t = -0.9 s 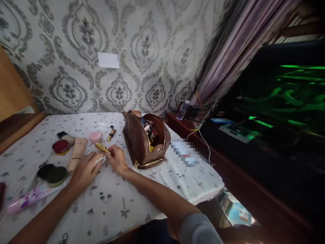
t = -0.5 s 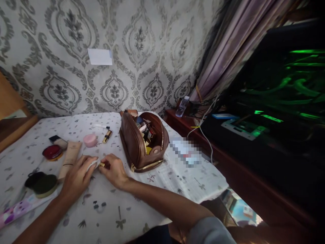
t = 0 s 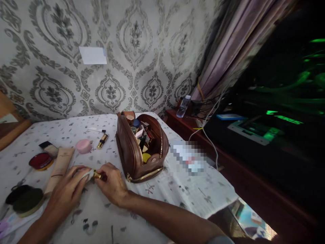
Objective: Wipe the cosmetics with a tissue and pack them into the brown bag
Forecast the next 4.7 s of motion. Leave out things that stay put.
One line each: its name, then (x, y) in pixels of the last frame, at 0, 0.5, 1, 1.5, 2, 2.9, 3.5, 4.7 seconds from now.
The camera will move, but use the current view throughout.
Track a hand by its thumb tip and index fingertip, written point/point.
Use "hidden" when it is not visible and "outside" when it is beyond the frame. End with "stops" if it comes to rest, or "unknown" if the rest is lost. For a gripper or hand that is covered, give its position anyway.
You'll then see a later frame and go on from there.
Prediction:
gold cosmetic tube: (97, 175) (95, 173) (99, 171) (98, 175) (91, 175) (90, 176) (87, 167) (87, 167)
white cosmetic pen with black cap: (96, 130) (96, 130) (96, 130) (96, 130) (96, 130) (96, 130) (95, 130) (98, 166)
white tissue: (88, 174) (83, 172) (86, 170) (91, 174) (86, 176) (80, 174) (79, 165) (68, 173)
left hand: (87, 177)/(91, 171) (84, 175)/(87, 168) (87, 171)/(89, 169) (88, 179)/(94, 173) (87, 180)/(94, 175) (79, 175)/(85, 169) (79, 171)/(85, 163) (67, 172)/(69, 169)
right hand: (97, 180)/(95, 178) (97, 180)/(96, 177) (102, 178)/(97, 176) (96, 175)/(97, 175) (93, 173)/(94, 171) (93, 177)/(93, 174) (96, 137)/(94, 133) (101, 179)/(99, 175)

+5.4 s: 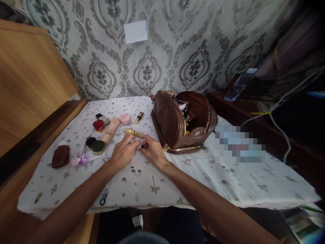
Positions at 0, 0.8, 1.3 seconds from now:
white tissue: (136, 143) (120, 138) (137, 143)
left hand: (136, 144)/(139, 146) (119, 137)/(121, 139) (138, 146)/(140, 146)
right hand: (142, 149)/(138, 139) (144, 148)/(140, 146) (143, 147)/(139, 144)

